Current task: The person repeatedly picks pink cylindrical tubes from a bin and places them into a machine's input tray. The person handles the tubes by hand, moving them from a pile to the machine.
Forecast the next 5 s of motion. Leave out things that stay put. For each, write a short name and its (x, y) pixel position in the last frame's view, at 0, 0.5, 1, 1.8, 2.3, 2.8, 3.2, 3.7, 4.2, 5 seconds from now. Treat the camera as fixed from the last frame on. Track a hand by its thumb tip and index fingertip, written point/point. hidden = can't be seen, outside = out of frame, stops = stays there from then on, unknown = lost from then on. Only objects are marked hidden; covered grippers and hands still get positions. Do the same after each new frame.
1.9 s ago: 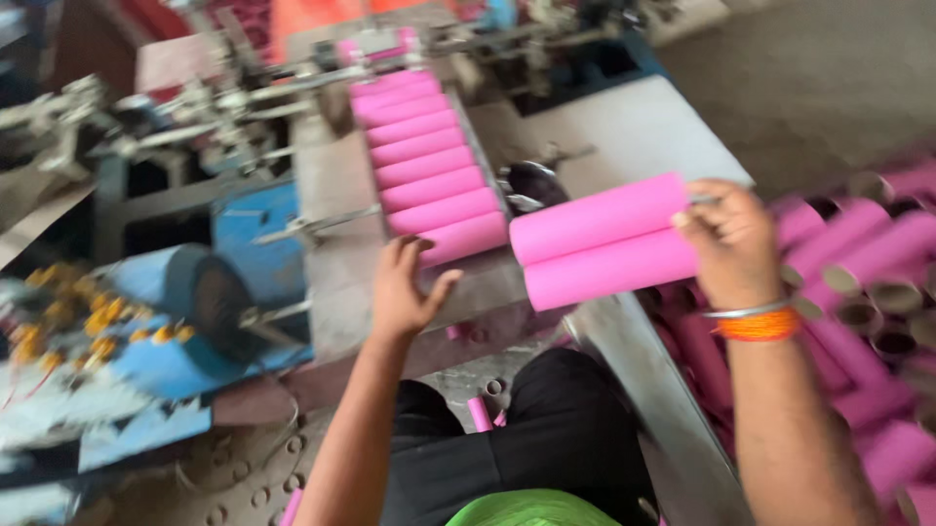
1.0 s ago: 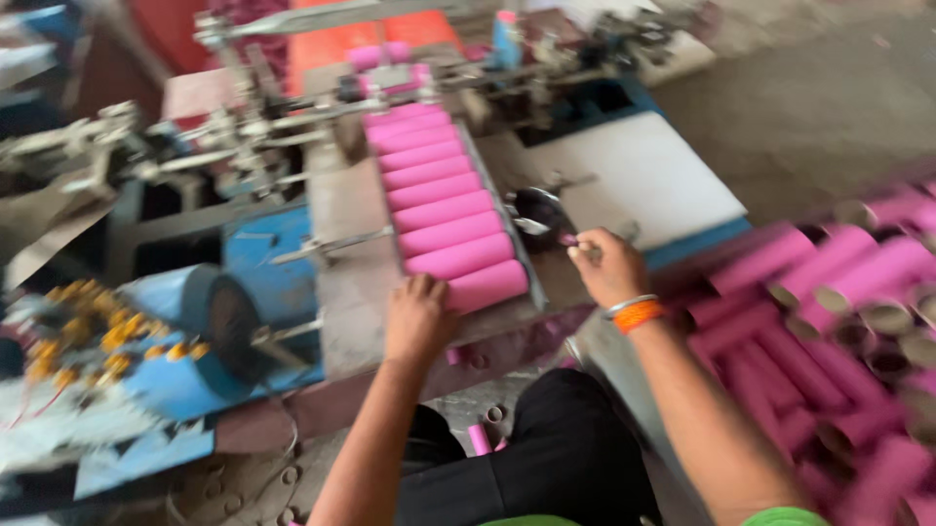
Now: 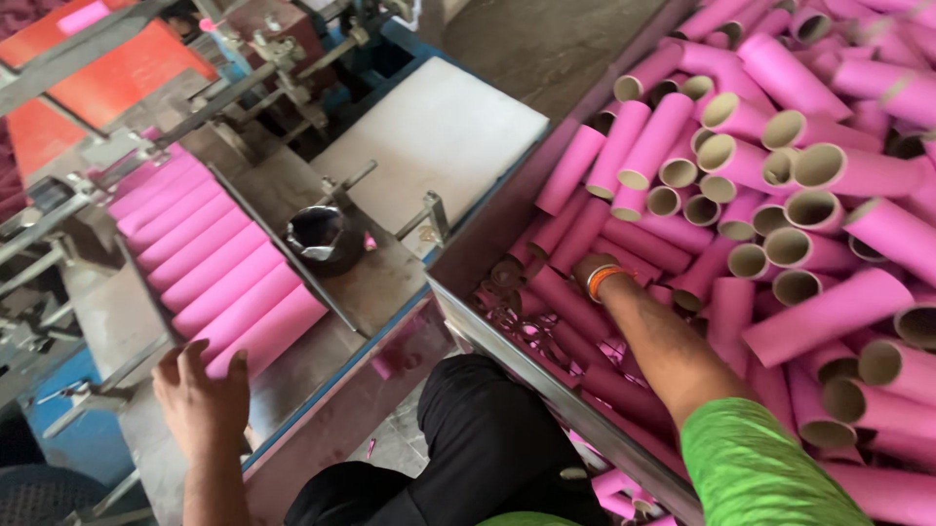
pair of pink tubes: (256, 321) (257, 309) (256, 308) (197, 272) stops
pair of pink tubes: hidden (585, 303) (564, 187) (276, 330) (262, 327) (251, 325) (245, 324) (244, 324) (221, 322) (196, 290)
pair of pink tubes: hidden hidden hidden hidden hidden (802, 225) (804, 217) (607, 259) (492, 185) (306, 319)
pink cardboard tube: hidden hidden hidden hidden hidden hidden hidden (598, 321) (505, 294) (133, 403)
left hand: (241, 355)/(204, 348) (235, 363)/(207, 347) (229, 358)/(221, 354) (282, 379)/(238, 358) unknown
right hand: (576, 279)/(572, 274) (561, 282)/(560, 276) (605, 165)/(605, 146) (408, 250)/(410, 238) (711, 374)/(722, 353) (742, 236)/(788, 193) (762, 226)/(771, 219) (654, 305)/(665, 246) (522, 256)/(513, 196) (303, 299)/(315, 302)

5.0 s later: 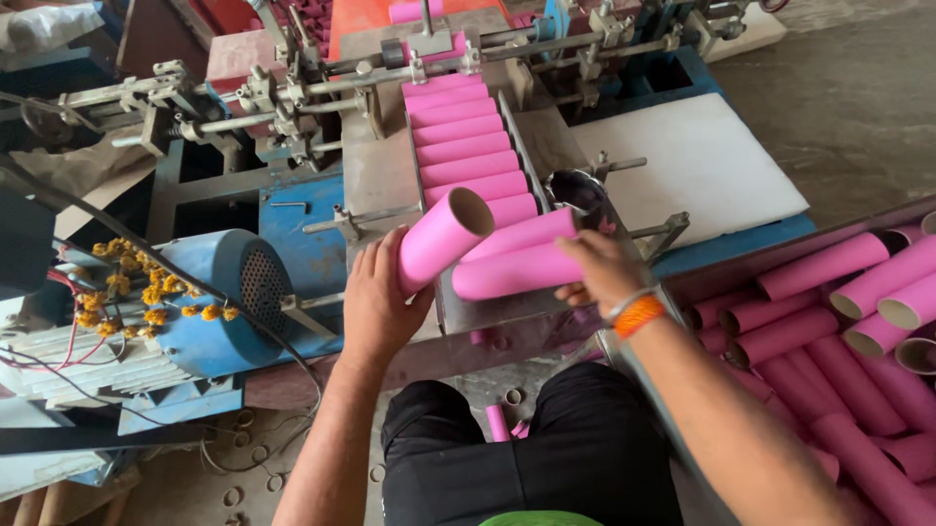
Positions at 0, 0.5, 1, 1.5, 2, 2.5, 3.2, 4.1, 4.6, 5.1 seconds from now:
pair of pink tubes: (519, 256) (502, 241) (503, 213) stops
pink cardboard tube: (442, 240) (502, 273) (495, 279) (518, 264) (468, 270) (465, 246) (520, 241) (489, 187) stops
pair of pink tubes: hidden hidden hidden hidden hidden (895, 358) (859, 361) (510, 259) (486, 255) (486, 245)
left hand: (430, 280)/(403, 225) (473, 311)/(470, 249) (472, 318)/(465, 256) (516, 289)/(503, 236) (461, 263)/(435, 232) (457, 262)/(435, 232) (512, 262)/(492, 229) (510, 309)/(498, 256) (501, 281)/(477, 231) (497, 281)/(476, 246)
right hand: (563, 240)/(560, 248) (613, 261)/(614, 233) (604, 259)/(605, 238) (835, 395)/(838, 364) (808, 418)/(843, 392) (862, 357)/(899, 343) outside (665, 253)/(656, 238) (815, 420)/(833, 402) (743, 348)/(738, 322)

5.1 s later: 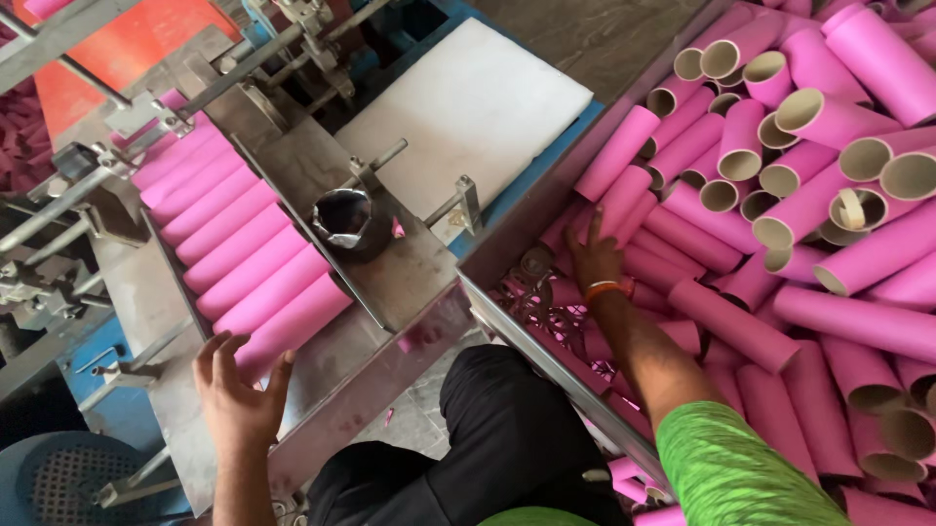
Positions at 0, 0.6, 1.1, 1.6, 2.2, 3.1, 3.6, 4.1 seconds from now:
pair of pink tubes: (282, 310) (271, 295) (273, 293) (230, 252) stops
pair of pink tubes: (614, 212) (611, 211) (412, 265) (316, 312) (304, 313) (269, 292) (270, 294) (272, 286)
pair of pink tubes: hidden hidden hidden hidden hidden (710, 280) (633, 318) (602, 211)
left hand: (288, 356)/(243, 337) (281, 349)/(234, 333) (273, 357)/(233, 331) (335, 369)/(260, 304) (315, 368)/(267, 314) (308, 363)/(253, 330) (303, 363)/(246, 321) (281, 338)/(225, 318)
right hand: (582, 249)/(567, 229) (660, 204)/(657, 149) (444, 237)/(422, 188) (346, 281)/(301, 255) (680, 256)/(675, 232) (750, 301)/(761, 289) (665, 291)/(659, 302) (643, 189)/(645, 178)

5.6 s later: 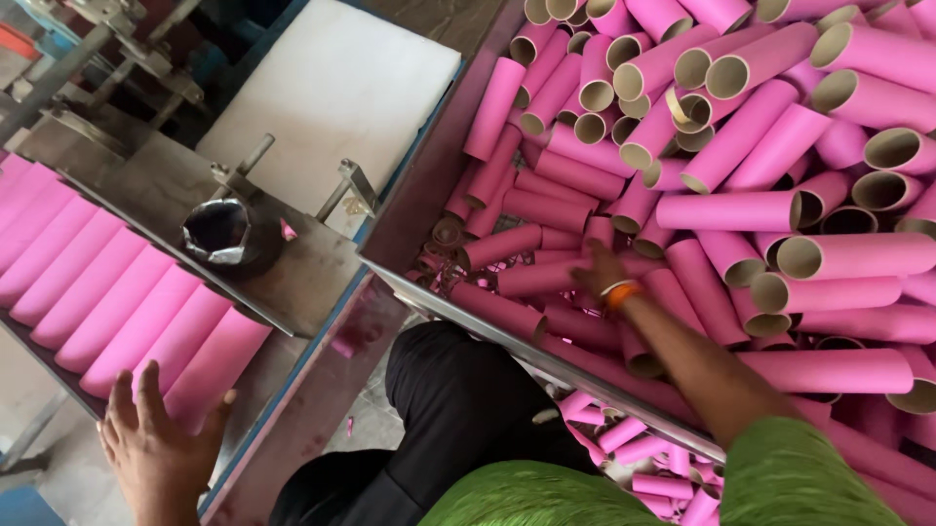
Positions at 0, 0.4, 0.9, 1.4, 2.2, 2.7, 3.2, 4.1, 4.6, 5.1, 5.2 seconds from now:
pair of pink tubes: (197, 358) (169, 348) (164, 352) (169, 346) (93, 305) (93, 305) (93, 305) (93, 305) hidden hidden hidden
pair of pink tubes: (541, 275) (527, 244) (535, 197) (277, 311) (199, 366) hidden hidden outside stops
pink cardboard tube: hidden hidden hidden hidden (725, 136) (747, 112) (712, 107) (222, 327) (158, 350) stops
pink tube with loose cardboard strip: (709, 102) (709, 102) (709, 102) (709, 102) (709, 102) (709, 102) (668, 143) outside outside (246, 479) (234, 464)
left hand: (230, 397)/(150, 375) (220, 399)/(150, 386) (210, 404)/(135, 390) (180, 404)/(117, 391) (230, 397)/(167, 390) unknown
right hand: (573, 272)/(587, 237) (570, 241)/(573, 226) (587, 168)/(592, 167) (338, 225)/(324, 195) (587, 223)/(595, 212) (686, 149)/(723, 99) (677, 157)/(687, 134) (278, 274)/(288, 298) (318, 525)/(246, 488) (356, 418)/(302, 384) (342, 384)/(286, 374)

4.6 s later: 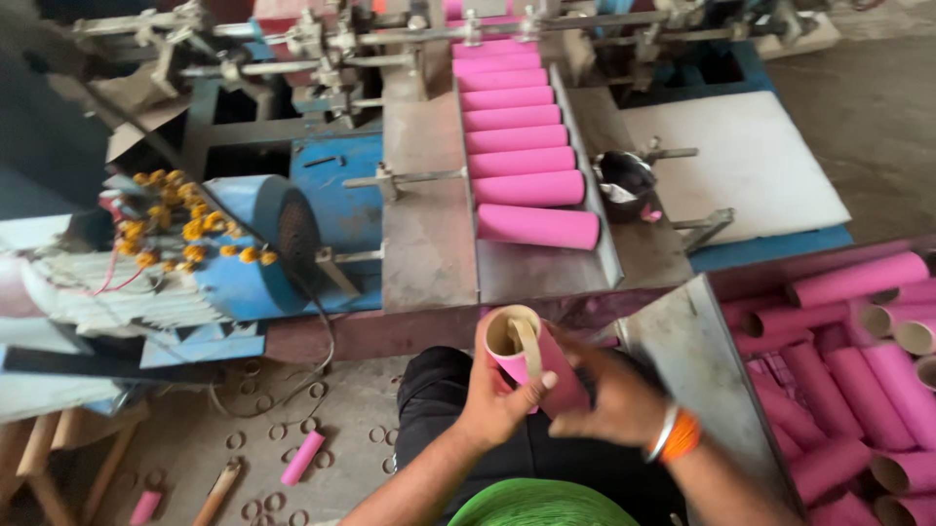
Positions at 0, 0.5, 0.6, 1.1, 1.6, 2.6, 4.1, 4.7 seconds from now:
pink tube with loose cardboard strip: (535, 361) (613, 347) (616, 331) (606, 309) (547, 219) (551, 225) hidden hidden
pair of pink tubes: hidden hidden hidden hidden hidden (722, 400) (558, 236) (543, 208)
left hand: (552, 380)/(515, 312) (469, 344)/(469, 347) (465, 362)/(458, 355) (534, 376)/(530, 363) (531, 269)/(533, 231) (524, 257)/(516, 226) (550, 282)/(548, 231) (543, 266)/(533, 213)
right hand: (558, 411)/(560, 342) (634, 381)/(637, 326) (652, 352)/(637, 309) (652, 307)/(618, 271) (570, 251)/(565, 210) (749, 388)/(779, 391) (747, 295)/(757, 287) (902, 446)/outside

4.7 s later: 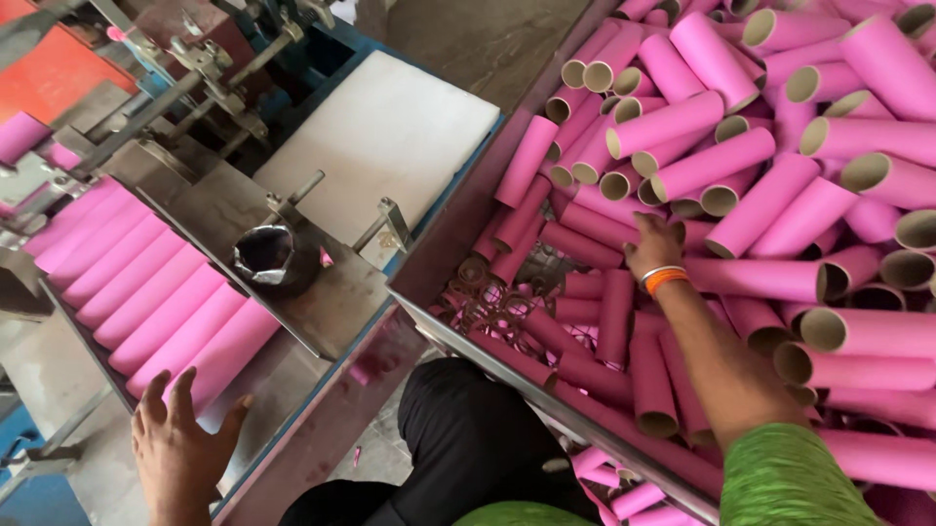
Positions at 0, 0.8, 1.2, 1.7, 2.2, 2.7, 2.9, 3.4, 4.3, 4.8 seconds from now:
pair of pink tubes: (205, 348) (202, 350) (165, 335) (133, 314) (133, 314) (133, 314) (133, 314) (133, 314) hidden hidden
pair of pink tubes: hidden (610, 187) (557, 201) (236, 361) (213, 364) (200, 352) (210, 350) (193, 351) (127, 340) (127, 340)
pair of pink tubes: hidden hidden hidden hidden hidden hidden hidden (612, 170) (243, 355) (219, 367)
left hand: (245, 401)/(186, 372) (245, 404)/(183, 377) (242, 396)/(172, 372) (256, 405)/(201, 364) (247, 400)/(201, 365) (207, 397)/(160, 390) (214, 396)/(168, 383) (215, 392)/(161, 378) (235, 402)/(177, 361) (259, 388)/(218, 357)
right hand: (626, 240)/(636, 208) (610, 223)/(623, 204) (597, 205)/(604, 202) (259, 318)/(272, 321) (520, 271)/(520, 261) (585, 250)/(583, 220) (567, 205)/(582, 194) (626, 188)/(628, 188) (305, 302)/(284, 296) (458, 261)/(450, 249)

